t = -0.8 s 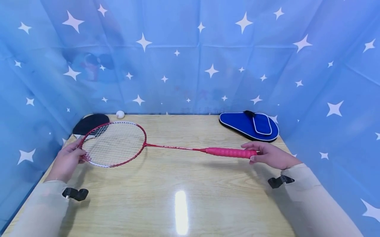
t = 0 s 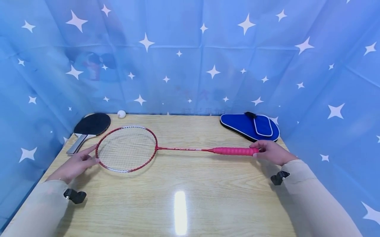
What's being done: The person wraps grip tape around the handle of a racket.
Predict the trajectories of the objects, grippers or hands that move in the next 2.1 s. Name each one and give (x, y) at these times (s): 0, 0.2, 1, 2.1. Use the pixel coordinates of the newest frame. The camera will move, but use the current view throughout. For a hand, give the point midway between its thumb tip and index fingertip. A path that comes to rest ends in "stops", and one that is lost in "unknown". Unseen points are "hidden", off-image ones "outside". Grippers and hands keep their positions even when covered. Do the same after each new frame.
left hand: (102, 152) (104, 154) (108, 158) (108, 159)

